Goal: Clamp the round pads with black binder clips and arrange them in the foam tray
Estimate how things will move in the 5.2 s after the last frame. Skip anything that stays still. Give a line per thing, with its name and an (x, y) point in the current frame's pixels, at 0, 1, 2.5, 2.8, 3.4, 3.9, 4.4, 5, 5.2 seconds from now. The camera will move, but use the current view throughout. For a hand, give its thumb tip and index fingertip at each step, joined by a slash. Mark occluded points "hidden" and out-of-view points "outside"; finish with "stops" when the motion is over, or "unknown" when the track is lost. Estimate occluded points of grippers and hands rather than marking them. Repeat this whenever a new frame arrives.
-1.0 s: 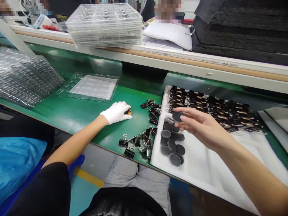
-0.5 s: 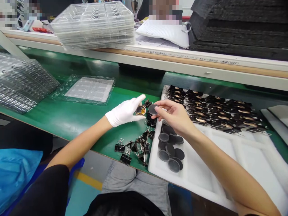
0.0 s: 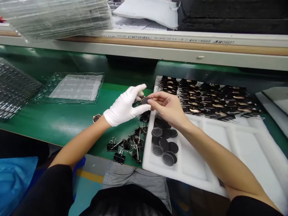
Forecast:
dark round pad: (145, 101) (146, 116) (152, 96) (152, 97) (153, 96) (153, 97) (163, 95) (144, 121) (139, 126)
gold watch case: (144, 103) (144, 117) (152, 94) (152, 95) (153, 94) (152, 96) (161, 94) (142, 120) (137, 126)
black binder clip: hidden (137, 112) (147, 101) (148, 101) (149, 100) (149, 102) (160, 100) (149, 129) (145, 134)
black binder clip: hidden hidden hidden hidden hidden (130, 132) (133, 127) (125, 118) (131, 119)
left hand: (149, 108)/(148, 92) (137, 105)/(126, 111) (143, 108)/(134, 118) (143, 108)/(134, 118) (143, 107)/(138, 113) (143, 107)/(139, 112) (135, 134)/(133, 131) (137, 108)/(122, 114) (142, 108)/(129, 116)
right hand: (145, 102)/(146, 99) (147, 117)/(145, 113) (151, 96)/(153, 93) (150, 97)/(152, 94) (151, 97)/(153, 93) (152, 97)/(153, 93) (162, 86)/(160, 90) (142, 117)/(139, 120) (138, 123)/(137, 129)

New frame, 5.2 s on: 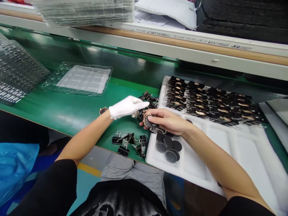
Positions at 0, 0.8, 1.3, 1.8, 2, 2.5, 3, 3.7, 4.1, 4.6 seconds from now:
dark round pad: (148, 121) (161, 104) (158, 105) (169, 107) (168, 115) (167, 121) (164, 115) (160, 107) (159, 107) (163, 113)
gold watch case: (147, 120) (159, 102) (157, 103) (167, 107) (167, 114) (166, 118) (166, 110) (159, 104) (159, 105) (163, 112)
black binder clip: (154, 128) (160, 112) (159, 114) (178, 107) (176, 113) (175, 116) (171, 111) (167, 104) (167, 104) (171, 110)
black binder clip: (141, 113) (148, 98) (150, 104) (156, 109) (159, 115) (161, 121) (159, 109) (154, 107) (155, 108) (158, 113)
left hand: (152, 103)/(137, 111) (143, 98)/(138, 105) (151, 100)/(137, 109) (152, 113)/(135, 114) (155, 120)/(138, 119) (157, 127)/(139, 124) (156, 110)/(146, 119) (152, 106)/(144, 114) (150, 108)/(142, 115) (154, 107)/(145, 116)
right hand: (148, 117)/(146, 123) (160, 99)/(155, 101) (158, 102)/(154, 102) (166, 112)/(166, 108) (168, 121)/(166, 118) (165, 125)/(163, 124) (164, 108)/(161, 109) (160, 112)/(159, 100) (157, 113)/(158, 104) (167, 118)/(161, 109)

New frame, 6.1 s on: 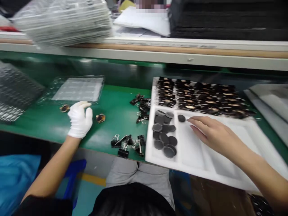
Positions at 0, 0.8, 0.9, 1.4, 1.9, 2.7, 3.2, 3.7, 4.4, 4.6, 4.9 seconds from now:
dark round pad: (182, 118) (179, 114) (160, 111) (147, 96) (154, 89) (153, 93) (146, 104) (145, 108) (148, 96) (148, 96) (163, 85)
gold watch case: (101, 118) (110, 113) (126, 106) (144, 97) (154, 89) (151, 93) (143, 102) (143, 106) (146, 95) (146, 94) (162, 83)
black binder clip: hidden hidden hidden hidden hidden (136, 101) (140, 98) (141, 104) (144, 98) (144, 97) (161, 90)
left hand: (92, 110)/(91, 105) (113, 117)/(113, 104) (128, 111)/(128, 97) (149, 104)/(151, 86) (152, 92)/(151, 88) (136, 99)/(129, 102) (138, 94)/(129, 109) (142, 106)/(126, 109) (138, 99)/(130, 111) (139, 99)/(132, 111) (137, 89)/(133, 99)
right hand: (194, 126)/(188, 122) (179, 111)/(177, 114) (159, 107)/(159, 109) (147, 92)/(148, 92) (153, 89)/(151, 86) (152, 91)/(153, 93) (145, 103)/(142, 105) (143, 109)/(143, 109) (146, 94)/(146, 96) (146, 94)/(145, 96) (164, 77)/(161, 83)

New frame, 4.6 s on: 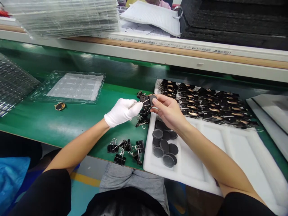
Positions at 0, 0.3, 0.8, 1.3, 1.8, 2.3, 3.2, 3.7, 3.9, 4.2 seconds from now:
dark round pad: (153, 100) (169, 90) (166, 90) (150, 106) (145, 126) (148, 117) (152, 113) (158, 109) (153, 114) (177, 134)
gold watch case: (152, 99) (168, 88) (165, 89) (149, 104) (145, 125) (147, 117) (152, 111) (159, 107) (153, 114) (176, 133)
black binder clip: (148, 101) (167, 94) (165, 97) (160, 110) (154, 124) hidden hidden (166, 110) (158, 119) (181, 140)
black binder clip: hidden hidden (139, 97) (140, 102) (138, 123) (137, 113) (144, 113) (151, 107) (146, 110) (170, 130)
left hand: (143, 103)/(134, 115) (140, 91)/(134, 101) (137, 104)/(136, 102) (138, 101)/(135, 103) (139, 122)/(127, 121) (133, 104)/(121, 112) (139, 108)/(132, 115) (147, 103)/(137, 111) (148, 98)/(139, 118) (154, 113)/(149, 130)
right hand: (151, 98)/(150, 100) (172, 81)/(167, 87) (163, 89)/(163, 90) (145, 108)/(142, 104) (144, 130)/(141, 132) (145, 120)/(144, 122) (148, 119)/(149, 122) (156, 114)/(155, 115) (173, 114)/(156, 99) (178, 136)/(170, 129)

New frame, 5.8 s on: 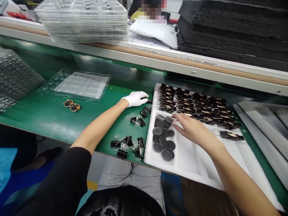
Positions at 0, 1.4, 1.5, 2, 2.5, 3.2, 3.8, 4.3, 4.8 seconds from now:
dark round pad: hidden (171, 116) (161, 110) (161, 93) (154, 101) (159, 98) (160, 100) (164, 97) (166, 102)
gold watch case: (75, 108) (99, 105) (116, 104) (151, 99) (152, 101) (158, 98) (159, 99) (163, 95) (165, 99)
black binder clip: hidden hidden hidden hidden hidden (137, 107) (154, 96) (155, 94) (160, 101)
left hand: (147, 100)/(148, 97) (103, 112)/(99, 102) (119, 111)/(115, 100) (157, 105)/(148, 96) (158, 104)/(152, 96) (142, 110)/(129, 107) (154, 93)/(137, 103) (152, 96)/(136, 99) (156, 104)/(141, 105)
right hand: (176, 123)/(171, 119) (171, 120)/(171, 115) (160, 112)/(159, 109) (165, 98)/(159, 93) (153, 102)/(151, 94) (159, 97)/(157, 99) (160, 100)/(155, 100) (164, 95)/(159, 96) (163, 102)/(163, 102)

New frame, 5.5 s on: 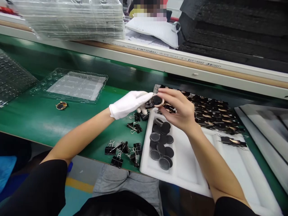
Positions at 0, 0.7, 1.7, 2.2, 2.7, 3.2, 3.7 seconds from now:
dark round pad: (157, 100) (164, 95) (154, 111) (168, 103) (164, 106) (162, 105) (160, 105)
gold watch case: (158, 102) (165, 91) (153, 109) (167, 103) (165, 104) (162, 102) (159, 101)
black binder clip: (150, 103) (159, 102) (160, 120) (167, 112) (174, 105) (170, 105) (166, 105)
black binder clip: hidden hidden (151, 100) (157, 104) (157, 107) (156, 104) (153, 105)
left hand: (155, 93)/(152, 103) (151, 97)/(142, 109) (148, 103)/(136, 104) (151, 106)/(139, 109) (153, 108)/(140, 111) (154, 100)/(147, 105) (153, 98)/(144, 106)
right hand: (162, 106)/(156, 97) (166, 96)/(166, 95) (154, 110)/(154, 107) (168, 105)/(171, 102) (162, 109)/(161, 105) (159, 108)/(160, 107) (158, 115)/(160, 85)

